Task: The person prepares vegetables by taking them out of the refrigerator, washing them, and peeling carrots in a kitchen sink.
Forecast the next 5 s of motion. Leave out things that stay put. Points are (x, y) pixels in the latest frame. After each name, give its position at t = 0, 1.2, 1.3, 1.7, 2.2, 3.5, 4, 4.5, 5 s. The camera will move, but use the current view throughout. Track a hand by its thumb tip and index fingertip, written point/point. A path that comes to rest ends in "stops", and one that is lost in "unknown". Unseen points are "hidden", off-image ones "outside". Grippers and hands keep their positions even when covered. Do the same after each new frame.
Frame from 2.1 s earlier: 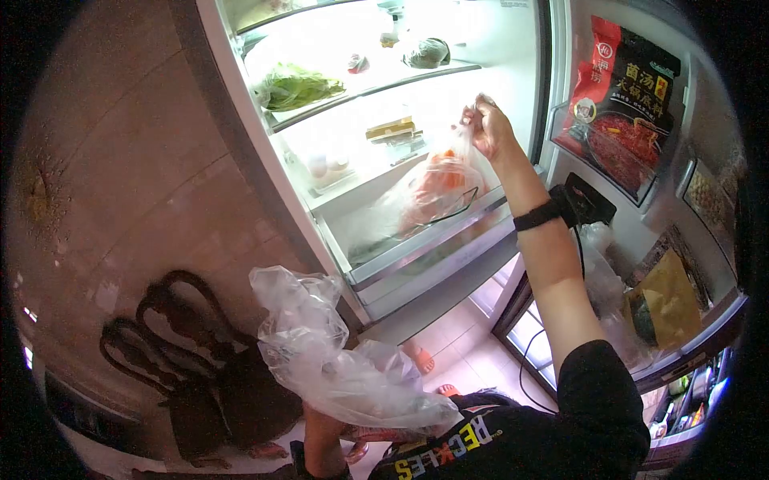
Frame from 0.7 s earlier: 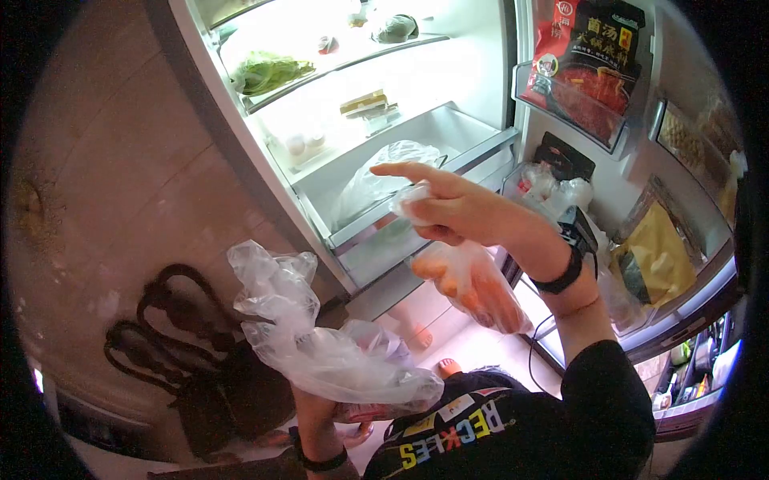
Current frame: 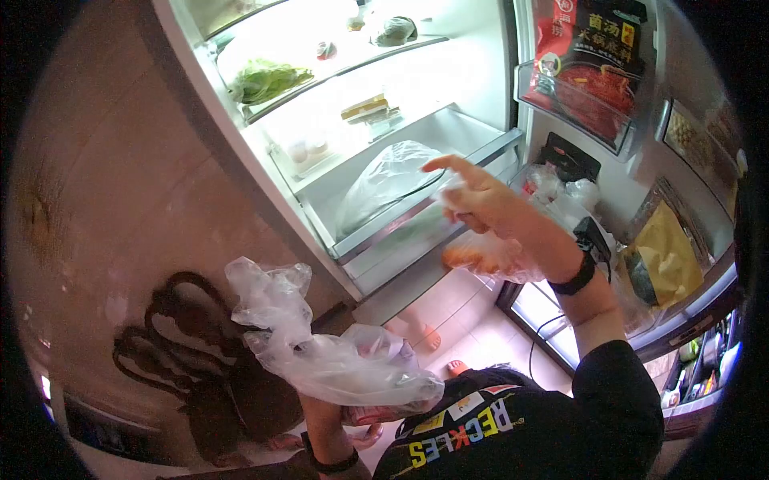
clear bag of carrots: (483, 256) (474, 273) (468, 287) (433, 273) (444, 270) (618, 353) (697, 351) (693, 344) (668, 412)
clear bag of red and green chili peppers: (351, 372) (357, 363) (360, 363) (353, 369) (353, 370) (435, 362) (544, 395) (584, 441) outside
clear bags of meat: (382, 347) (395, 345) (394, 344) (382, 342) (384, 345) hidden hidden hidden (579, 461)
clear refrigerator drawer: (415, 198) (415, 198) (430, 189) (407, 172) (404, 165) (416, 181) stops
refrigerator door: (631, 180) (631, 180) (631, 180) (631, 180) (631, 180) (631, 180) (699, 230) (673, 223) (624, 238)
left hand: (347, 366)/(313, 344) (354, 356)/(328, 336) (351, 355)/(324, 330) (348, 362)/(319, 343) (343, 366)/(312, 346) (424, 324)/(395, 301) (545, 359)/(519, 342) (591, 411)/(574, 401) outside
right hand: (447, 185)/(432, 163) (470, 187)/(466, 193) (450, 199)/(446, 207) (415, 168)/(400, 188) (410, 168)/(403, 175) (622, 328)/(602, 308) (709, 327)/(696, 307) (704, 303)/(695, 279) (667, 386)/(655, 362)

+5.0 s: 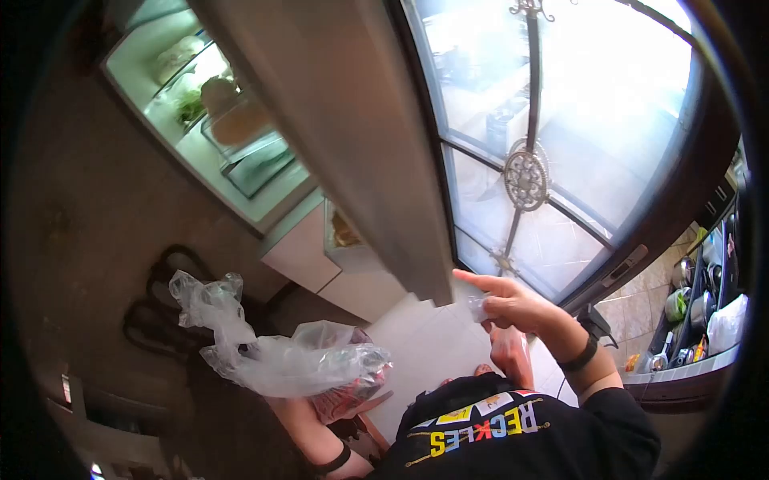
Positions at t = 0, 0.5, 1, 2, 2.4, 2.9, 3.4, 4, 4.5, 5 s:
clear bag of carrots: (508, 348) (429, 354) (557, 397) hidden (735, 214) (719, 143) (698, 102) (689, 83) (685, 78) (683, 80)
clear bag of red and green chili peppers: (315, 368) (306, 363) (433, 363) (707, 287) (699, 211) (684, 150) (666, 101) (665, 74) (660, 74) (658, 73)
clear bags of meat: (327, 337) hidden hidden hidden hidden hidden hidden hidden (668, 83) (664, 82)
refrigerator door: (336, 144) (250, 140) (250, 140) hidden hidden hidden hidden hidden hidden hidden
left hand: (289, 358)/(272, 344) (279, 356)/(255, 339) (419, 352)/(394, 323) (705, 277)/(708, 272) (696, 208)/(697, 203) (681, 144)/(679, 140) (662, 96)/(660, 91) (663, 70)/(661, 66) (658, 67)/(659, 70) (655, 67)/(658, 72)
right hand: (488, 306)/(462, 270) (464, 313)/(441, 305) (587, 346)/(569, 334) unknown

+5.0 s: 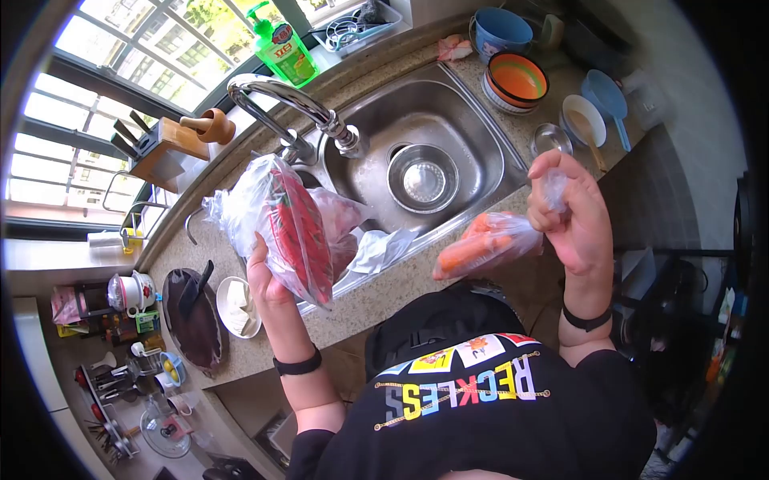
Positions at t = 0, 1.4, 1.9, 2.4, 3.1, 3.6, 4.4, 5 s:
clear bag of carrots: (487, 244) (424, 142) (367, 171) (361, 170) (357, 162) stops
clear bag of red and green chili peppers: (286, 228) (299, 257) (292, 270) (297, 268) (299, 278) (326, 243) (391, 221) (446, 227)
clear bags of meat: (339, 223) (347, 241) hidden hidden hidden hidden (382, 252) (393, 251)
left hand: (255, 230)/(278, 211) (267, 263)/(278, 243) (261, 282)/(272, 262) (266, 276)/(277, 256) (267, 286)/(276, 268) (292, 248)/(304, 228) (367, 215)/(376, 194) (392, 230)/(397, 214)
right hand: (557, 179)/(538, 168) (392, 69)/(378, 65) (350, 116)/(347, 111) (333, 108)/(331, 103) (304, 98)/(297, 92) (380, 112)/(376, 105) (396, 221)/(395, 185) (454, 198)/(436, 190)

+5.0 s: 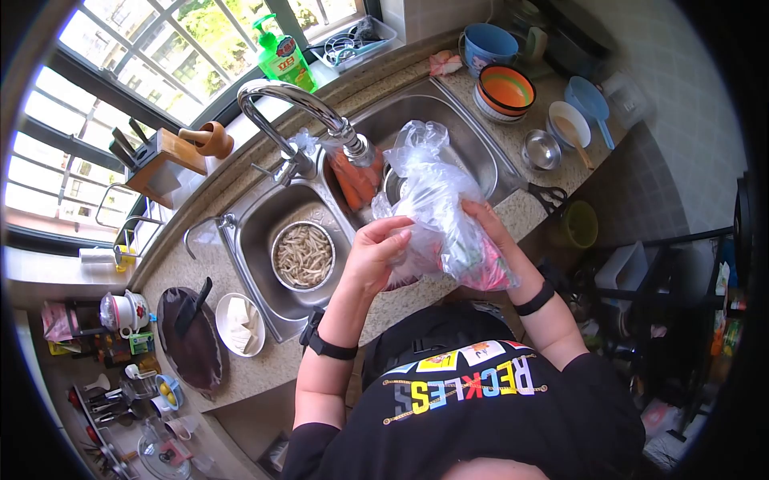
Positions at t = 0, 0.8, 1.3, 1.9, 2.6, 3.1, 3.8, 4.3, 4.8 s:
clear bag of red and green chili peppers: (454, 228) (532, 192) (621, 170) (629, 146) (600, 131) (611, 134) stops
clear bags of meat: (408, 252) (413, 233) (473, 193) (499, 182) (498, 186) (502, 182) (469, 200) (493, 133) (430, 192)
left hand: (408, 231)/(410, 216) (385, 225)/(387, 199) (445, 184)/(436, 161) (478, 169)/(464, 149) (477, 175)/(465, 155) (483, 175)/(470, 158) (453, 193)/(452, 171) (367, 197)/(361, 172) (430, 182)/(429, 165)
right hand: (463, 198)/(444, 193) (579, 182)/(573, 166) (644, 170)/(645, 168) (643, 146)/(646, 150) (608, 141)/(635, 137) (608, 131)/(606, 113) (480, 169)/(472, 164) (507, 121)/(498, 122) (445, 214)/(439, 194)

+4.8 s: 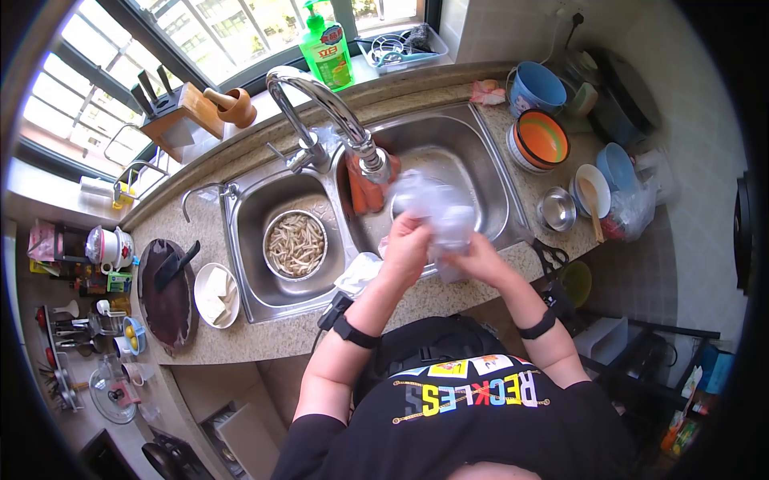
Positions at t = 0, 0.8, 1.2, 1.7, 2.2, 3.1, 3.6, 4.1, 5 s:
clear bags of meat: (435, 228) (435, 196) (463, 142) (589, 167) (645, 162) (561, 129) (547, 132) (553, 131) (553, 131)
stack of bowls with orange top bowl: (540, 140) (540, 140) (540, 140) (540, 140) (543, 139) (531, 144) (528, 147) (526, 162) (356, 477)
left hand: (437, 220)/(441, 204) (389, 239)/(380, 205) (402, 247)/(402, 230) (460, 181)/(457, 171) (523, 161)/(516, 160) (510, 169)/(507, 162) (509, 173)/(507, 165) (506, 195)/(500, 185) (369, 479)/(361, 469)
right hand: (443, 253)/(444, 230) (446, 202)/(445, 193) (475, 155)/(479, 152) (609, 167)/(610, 160) (662, 161)/(660, 156) (581, 130)/(578, 127) (567, 145)/(573, 138) (586, 141)/(587, 116) (353, 457)/(349, 452)

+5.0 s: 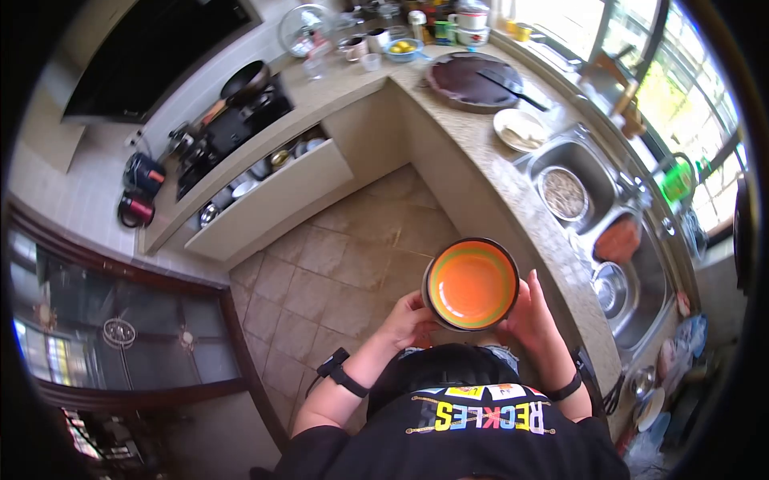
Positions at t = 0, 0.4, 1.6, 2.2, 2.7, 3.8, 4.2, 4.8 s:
stack of bowls with orange top bowl: (471, 284) (309, 221) (251, 150) (273, 162) (292, 169) (294, 169) (294, 169) hidden
beige pull-out dish drawer: (269, 198) (269, 198) (271, 212) (280, 236) (280, 236) (280, 236) (280, 236) hidden
left hand: (438, 305)/(443, 294) (312, 258)/(314, 247) (247, 170)/(250, 166) (267, 180)/(271, 179) (282, 181)/(281, 180) (268, 170)/(267, 167) (311, 174)/(315, 169) (517, 353)/(522, 356)
right hand: (531, 268)/(498, 269) (375, 202)/(378, 206) (309, 174)/(314, 169) (283, 156)/(293, 157) (307, 168)/(312, 163) (301, 161)/(307, 152) (332, 217)/(340, 210) (471, 397)/(490, 391)

